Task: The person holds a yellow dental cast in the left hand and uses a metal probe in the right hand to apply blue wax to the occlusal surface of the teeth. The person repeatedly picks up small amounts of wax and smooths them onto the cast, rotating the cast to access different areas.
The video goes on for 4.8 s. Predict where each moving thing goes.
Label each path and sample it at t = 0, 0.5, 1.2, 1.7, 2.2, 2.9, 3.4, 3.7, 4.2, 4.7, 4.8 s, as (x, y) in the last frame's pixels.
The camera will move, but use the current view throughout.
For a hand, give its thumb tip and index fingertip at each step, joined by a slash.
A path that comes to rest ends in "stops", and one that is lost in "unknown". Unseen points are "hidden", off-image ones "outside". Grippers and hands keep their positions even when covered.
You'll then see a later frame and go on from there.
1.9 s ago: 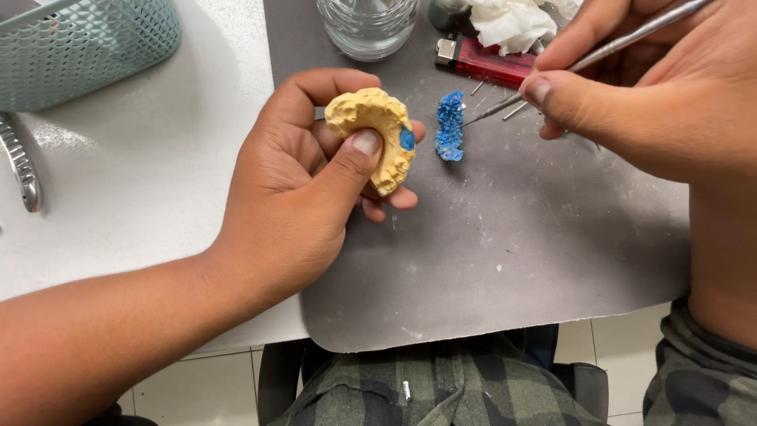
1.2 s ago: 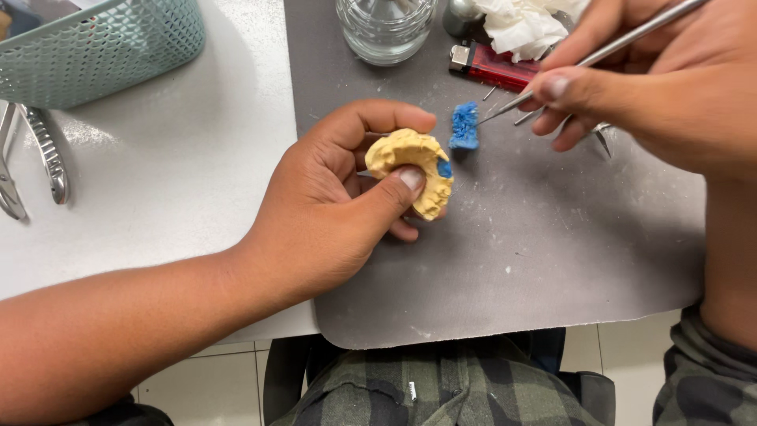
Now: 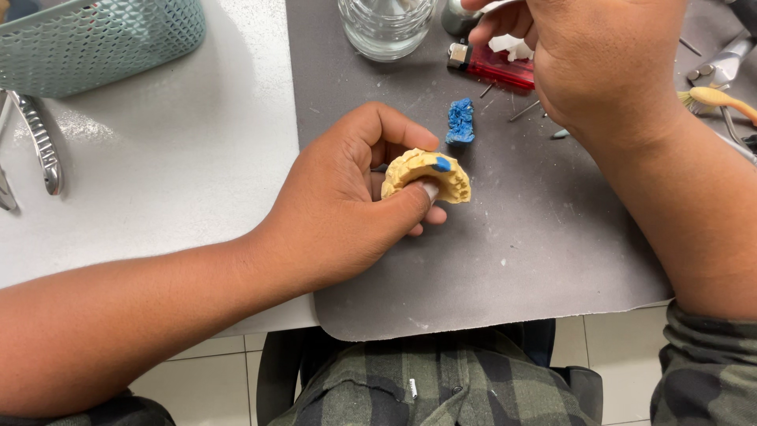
yellow dental cast: (428, 173) (424, 153) (421, 167) stops
metal dental probe: hidden (595, 90) (572, 162) (571, 161) (570, 161) (578, 157) (575, 157) (573, 156) (577, 153) (585, 151) (583, 151)
left hand: (426, 187)/(429, 149) (421, 166)/(413, 127) (413, 178)/(415, 141) (415, 178)/(415, 140) (417, 179)/(417, 142) (421, 179)/(417, 144) (420, 183)/(414, 148) (417, 185)/(414, 151) (419, 183)/(413, 149) (420, 181)/(414, 147) (424, 179)/(416, 149)
right hand: (536, 7)/(497, 12) (625, 97)/(618, 92) (568, 177)/(581, 153) (562, 176)/(572, 147) (565, 176)/(576, 154) (575, 174)/(598, 141) (574, 170)/(599, 145) (568, 168)/(593, 149) (574, 164)/(605, 137) (582, 160)/(612, 122) (580, 164)/(612, 129)

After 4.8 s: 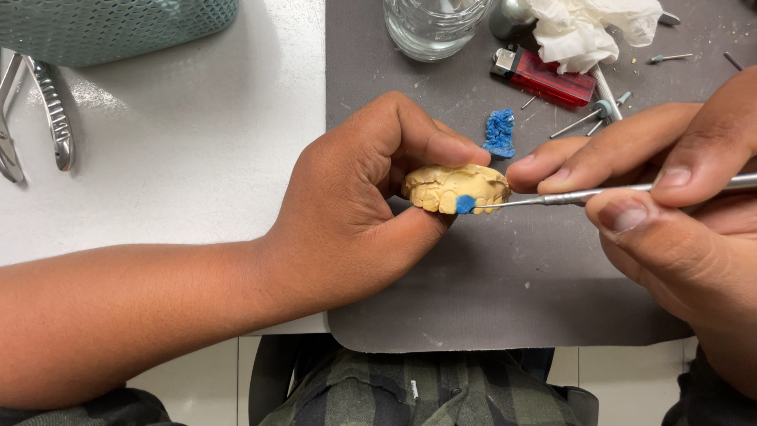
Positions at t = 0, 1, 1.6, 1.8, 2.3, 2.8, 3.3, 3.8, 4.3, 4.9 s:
yellow dental cast: (457, 189) (455, 189) (455, 191) (456, 191) (432, 131) (439, 157) (444, 163) (450, 179) (448, 185) (452, 211)
metal dental probe: (633, 191) (631, 191) (628, 200) (632, 197) (671, 123) (603, 144) (597, 141) (686, 99) (637, 92) (668, 78)
piece of blue wax: (499, 134) (499, 134) (499, 134) (499, 134) (499, 134) (499, 134) (499, 134) (499, 134) (519, 154) (528, 154)
left hand: (455, 198)/(453, 166) (454, 197)/(453, 165) (452, 198)/(449, 168) (454, 200)/(454, 162) (433, 155)/(419, 106) (444, 172)/(428, 119) (444, 181)/(430, 127) (447, 190)/(436, 151) (439, 197)/(440, 156) (448, 221)/(455, 183)
right hand: (625, 202)/(672, 174) (625, 199)/(668, 178) (622, 207)/(663, 185) (627, 206)/(674, 179) (593, 138)/(616, 122) (523, 189)/(546, 183) (530, 180)/(552, 175) (582, 99)/(554, 103) (582, 104)/(593, 105) (594, 107)/(609, 110)

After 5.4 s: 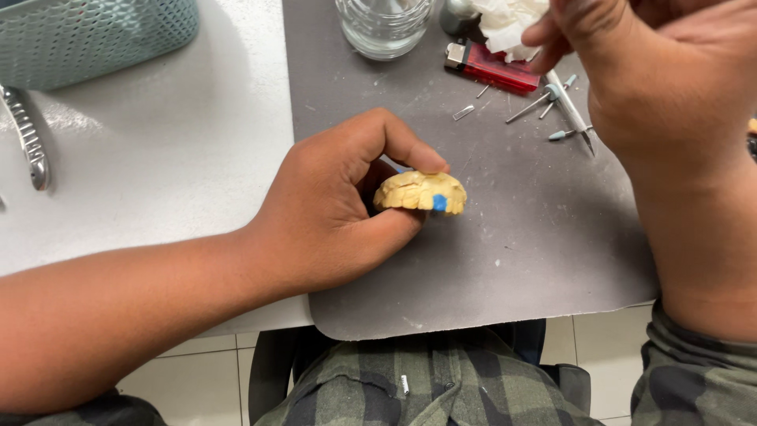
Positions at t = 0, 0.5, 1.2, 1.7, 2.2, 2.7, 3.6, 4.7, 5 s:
yellow dental cast: (420, 193) (423, 183) (425, 175) (415, 156) (413, 163) (414, 168) (417, 167) (411, 150) (413, 154)
metal dental probe: hidden hidden hidden (708, 2) (571, 145) (565, 154) (573, 137) (562, 117) (561, 111)
left hand: (420, 206)/(425, 172) (423, 200)/(433, 157) (425, 196)/(435, 148) (408, 180)/(415, 131) (417, 178)/(396, 141) (415, 179)/(401, 147) (420, 180)/(408, 145) (417, 159)/(403, 119) (417, 166)/(402, 126)
right hand: (572, 26)/(561, 48) outside/(499, 10) outside/(491, 11) (594, 12)/(565, 26) (552, 161)/(579, 151) (543, 166)/(559, 150) (560, 145)/(588, 127) (484, 164)/(496, 155) (481, 163)/(495, 154)

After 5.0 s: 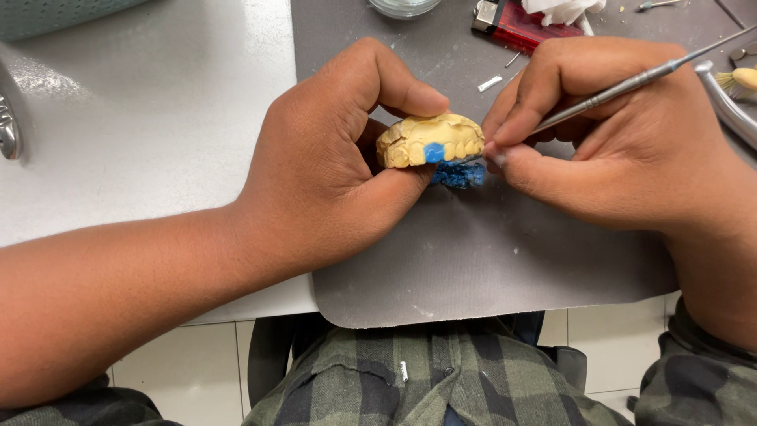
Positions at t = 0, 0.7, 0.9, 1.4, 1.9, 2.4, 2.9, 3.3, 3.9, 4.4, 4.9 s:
yellow dental cast: (431, 141) (432, 129) (432, 126) (429, 121) (435, 124) (435, 140) (434, 145) (435, 147) stops
metal dental probe: (603, 96) hidden hidden hidden (660, 98) (622, 144) (621, 144) (621, 145) (618, 150) (618, 151) (617, 156)
left hand: (434, 155)/(420, 109) (424, 147)/(423, 103) (429, 140)/(430, 96) (428, 142)/(426, 94) (427, 148)/(421, 79) (428, 161)/(418, 93) (436, 162)/(423, 97) (441, 163)/(425, 100) stops
right hand: (504, 152)/(521, 143) outside outside outside (631, 110)/(671, 75) (595, 151)/(623, 127) (595, 151)/(616, 130) (592, 154)/(615, 132) (585, 161)/(607, 135) (585, 159)/(607, 136) (585, 170)/(603, 149)

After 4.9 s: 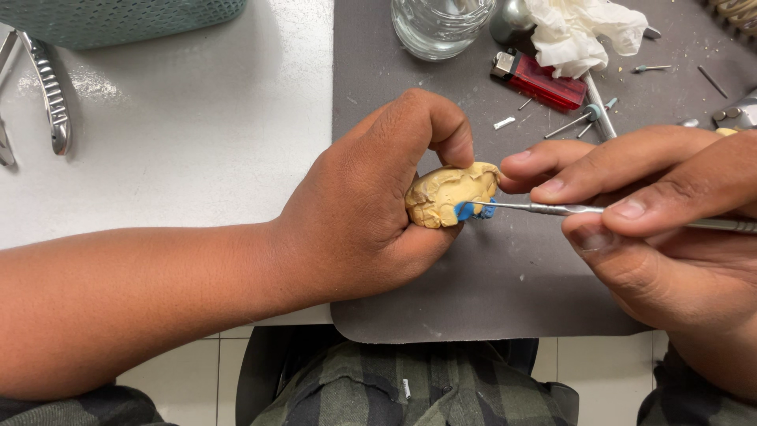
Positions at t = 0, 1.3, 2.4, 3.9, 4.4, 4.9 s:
yellow dental cast: (452, 195) (435, 153) (437, 152) (461, 175) (458, 187) (460, 190)
metal dental probe: (617, 214) (610, 195) hidden (677, 137) (618, 199) (620, 199)
left hand: (448, 210)/(447, 154) (433, 172)/(430, 123) (434, 169)/(431, 124) (467, 205)/(500, 177) (450, 211)/(499, 172) (448, 212)/(502, 168)
right hand: (587, 223)/(606, 208) (528, 212)/(539, 199) (642, 75)/(630, 85) (676, 150)/(703, 131) (632, 209)/(672, 192) (623, 205)/(658, 189)

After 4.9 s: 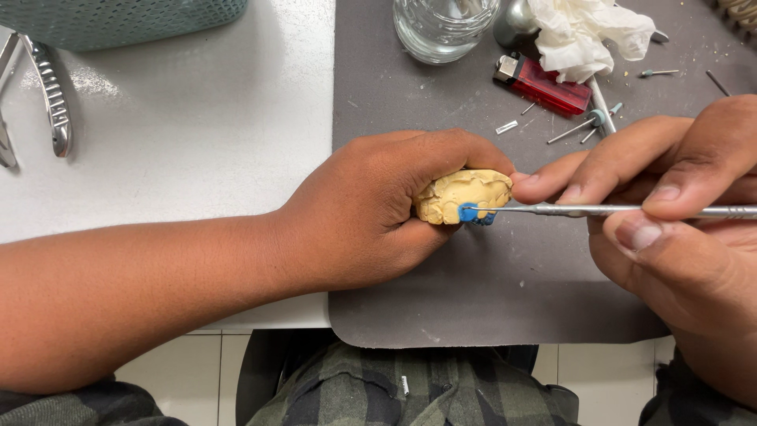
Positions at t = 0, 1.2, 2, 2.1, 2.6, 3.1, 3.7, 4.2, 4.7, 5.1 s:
yellow dental cast: (462, 196) (460, 173) (448, 157) stops
metal dental probe: (625, 211) (644, 176) (603, 174) (603, 174) (604, 167) (597, 166) (596, 159) outside hidden hidden
left hand: (450, 218)/(506, 176) (455, 198)/(497, 153) (438, 180)/(477, 133) (438, 181)/(477, 134) (440, 174)/(477, 137) (442, 176)/(474, 140) (441, 174)/(473, 136) (435, 179)/(475, 135) (444, 181)/(480, 137) (448, 184)/(480, 143)
right hand: (627, 215)/(663, 202) (641, 167)/(668, 151) (539, 180)/(564, 182) (540, 181)/(564, 182) (543, 168)/(571, 167) (529, 166)/(565, 170) (519, 172)/(549, 167) (693, 56)/(677, 57) outside/(603, 11) outside/(592, 11)

